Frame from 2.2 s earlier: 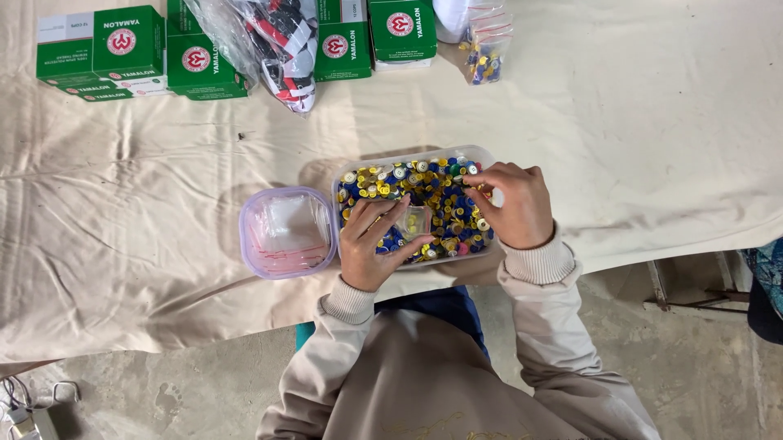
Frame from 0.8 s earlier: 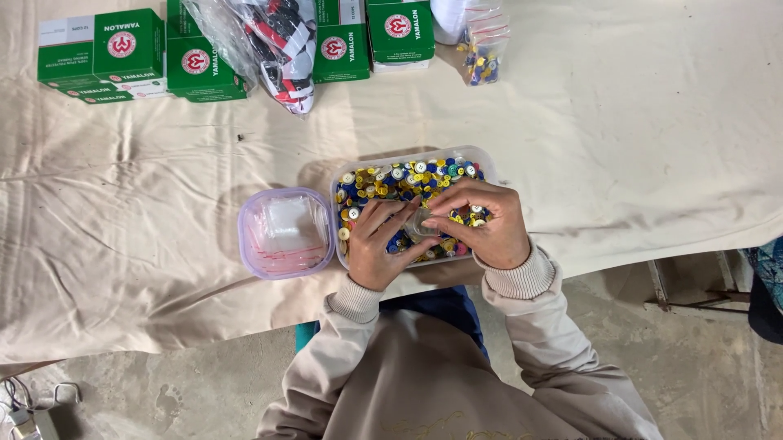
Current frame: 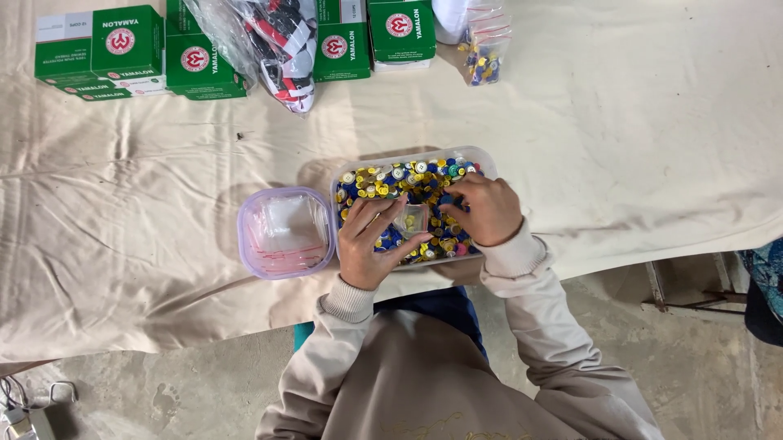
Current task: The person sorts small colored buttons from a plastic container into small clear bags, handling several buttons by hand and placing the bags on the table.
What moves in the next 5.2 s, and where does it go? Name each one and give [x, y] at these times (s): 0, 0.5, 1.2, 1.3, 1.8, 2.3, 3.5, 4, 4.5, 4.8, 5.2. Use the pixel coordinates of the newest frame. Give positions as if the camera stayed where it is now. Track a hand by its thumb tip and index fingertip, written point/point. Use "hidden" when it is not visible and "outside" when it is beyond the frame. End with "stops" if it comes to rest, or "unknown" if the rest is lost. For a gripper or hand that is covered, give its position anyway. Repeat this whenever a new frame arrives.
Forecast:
light blue button: hidden [450, 196] [447, 213] [446, 211] [445, 213] [442, 209] [411, 226] hidden hidden hidden hidden
whitish button: hidden hidden hidden hidden hidden hidden [449, 224] [449, 215] [419, 228] [415, 228] [408, 226]
left hand: [425, 232]/[405, 200] [422, 232]/[402, 200] [436, 233]/[420, 200] [435, 233]/[419, 200] [434, 231]/[418, 199] [433, 230]/[417, 200] [428, 229]/[410, 201] [433, 231]/[418, 201] [435, 233]/[423, 207] [433, 232]/[419, 204] [428, 231]/[410, 202]
right hand: [446, 205]/[446, 190] [446, 205]/[443, 187] [434, 226]/[434, 201] [433, 224]/[434, 201] [433, 222]/[432, 200] [429, 219]/[432, 195] [452, 228]/[452, 220] [449, 221]/[444, 208] [428, 220]/[434, 214] [429, 218]/[433, 200] [457, 206]/[451, 202]

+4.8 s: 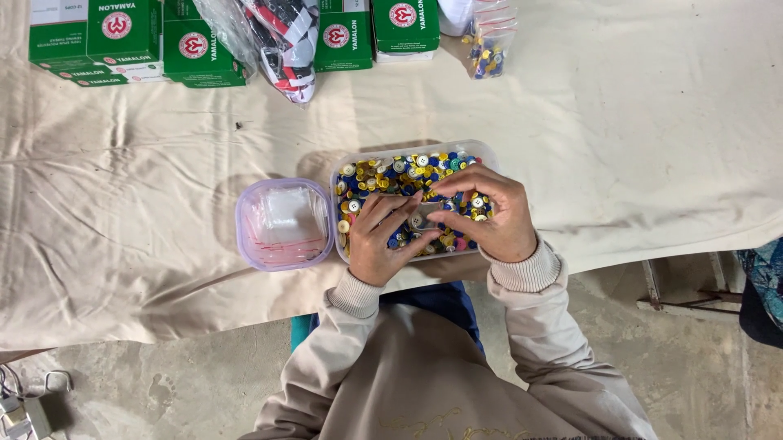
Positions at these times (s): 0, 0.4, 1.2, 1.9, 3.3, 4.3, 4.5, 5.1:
cream button: hidden hidden [456, 196] [415, 219] hidden hidden hidden hidden
dark blue button: hidden hidden hidden hidden hidden [452, 207] [439, 209] [429, 207]
right hand: [431, 212]/[436, 193] [459, 200]/[453, 196] [456, 199]/[454, 187] [442, 211]/[442, 199] [456, 193]/[452, 184] [451, 210]/[451, 199] [437, 212]/[436, 203] [437, 208]/[437, 200]

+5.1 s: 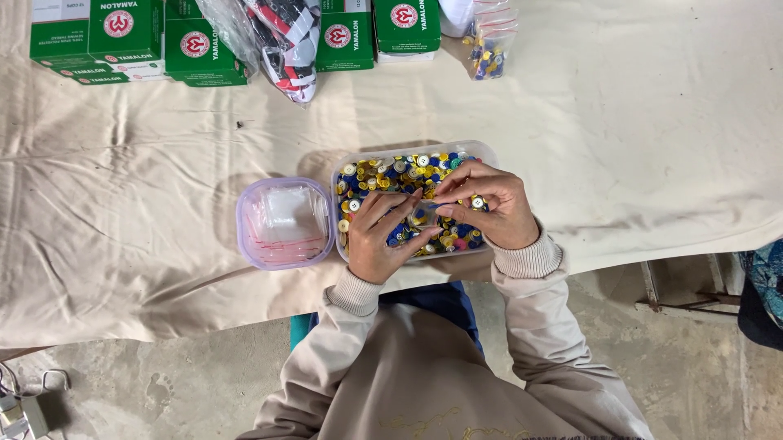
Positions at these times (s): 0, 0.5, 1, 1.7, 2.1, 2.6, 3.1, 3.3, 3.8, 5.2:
dark blue button: [429, 207] [418, 218] hidden hidden hidden hidden hidden hidden hidden hidden
blue button: hidden hidden hidden hidden hidden hidden hidden hidden [451, 181] [430, 200]
right hand: [438, 207]/[437, 200] [461, 173]/[460, 159] [485, 164]/[473, 155] [467, 173]/[470, 172] [447, 190]/[453, 185] [445, 195]/[441, 182] [459, 185]/[458, 159] [461, 176]/[458, 161] [450, 182]/[454, 175] [432, 202]/[438, 185]

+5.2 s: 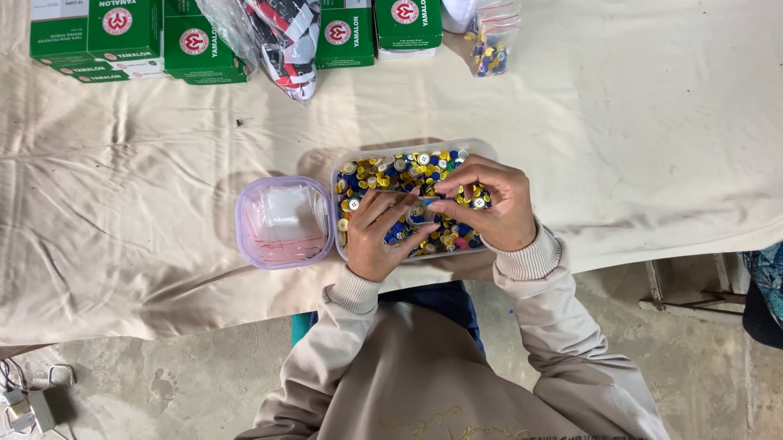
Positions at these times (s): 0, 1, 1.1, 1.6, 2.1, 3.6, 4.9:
blue button: [429, 200] [412, 214] [412, 213] [415, 217] hidden hidden hidden
green button: hidden [445, 173] [447, 175] [433, 201] [434, 201] [408, 205] [412, 212]
left hand: [434, 221]/[420, 192] [427, 221]/[414, 192] [427, 220]/[414, 191] [430, 221]/[416, 192] [429, 220]/[416, 192] [418, 216]/[402, 185] [425, 222]/[411, 190]
right hand: [431, 203]/[437, 185] [446, 175]/[445, 166] [448, 183]/[447, 169] [434, 209]/[431, 194] [434, 205]/[431, 190] [430, 209]/[432, 196] [433, 207]/[433, 197]

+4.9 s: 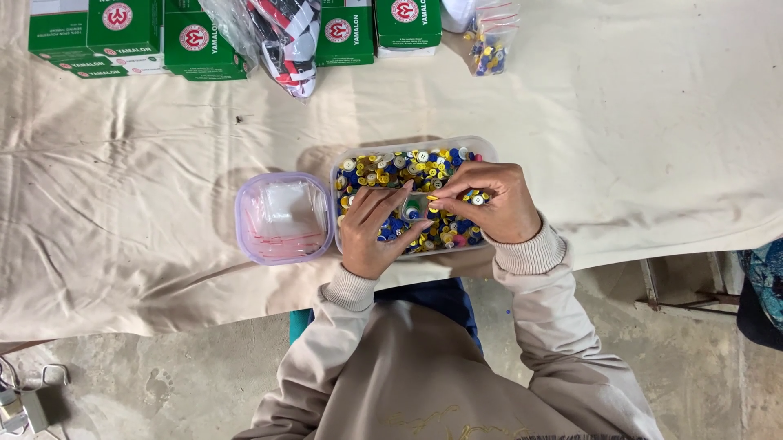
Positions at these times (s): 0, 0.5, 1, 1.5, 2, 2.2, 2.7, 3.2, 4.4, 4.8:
yellow button: [432, 198] [418, 203] [411, 210] [411, 210] hidden hidden hidden hidden hidden hidden
left hand: [425, 217]/[412, 185] [425, 216]/[413, 186] [424, 214]/[408, 186] [423, 216]/[409, 186] [428, 216]/[415, 185] [430, 217]/[416, 184] [424, 215]/[411, 186] [424, 217]/[411, 186] [429, 214]/[417, 186] [441, 227]/[415, 161]
right hand: [434, 202]/[433, 192] [425, 196]/[424, 184] [439, 174]/[436, 166] [435, 182]/[435, 181] [438, 207]/[436, 197] [429, 206]/[423, 194] [456, 180]/[455, 170] [459, 177]/[459, 175] [421, 231]/[423, 211] [438, 206]/[438, 207]

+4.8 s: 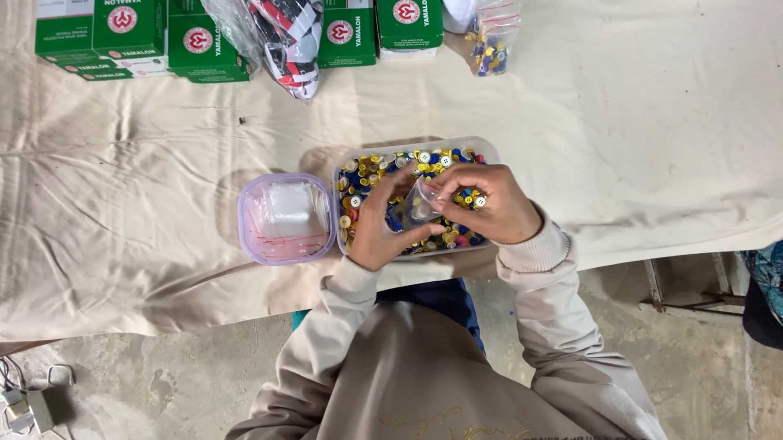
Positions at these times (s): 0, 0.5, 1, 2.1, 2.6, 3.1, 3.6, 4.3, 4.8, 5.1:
small clear zip bag: [421, 203] [435, 186] [435, 193] [430, 178] [501, 82] [507, 58] [502, 55] [497, 67] stops
small clear zip bag: hidden hidden hidden hidden hidden [293, 209] [292, 213] [395, 175] [419, 227] [427, 228]
left hand: [441, 226]/[414, 160] [455, 199]/[467, 187] [434, 183]/[450, 184] [434, 178]/[444, 164] [349, 198]/[336, 173] [294, 224]/[277, 215] [283, 228]/[280, 226] [374, 197]/[361, 184] [409, 229]/[415, 226] [411, 231]/[417, 230]
right hand: [437, 205]/[437, 206] [448, 177]/[449, 175] [444, 175]/[444, 175] [449, 177]/[450, 135] [509, 81]/[510, 79] [483, 69]/[516, 45] [476, 61]/[519, 34] [406, 227]/[414, 171] [430, 207]/[421, 209] [434, 209]/[426, 207]

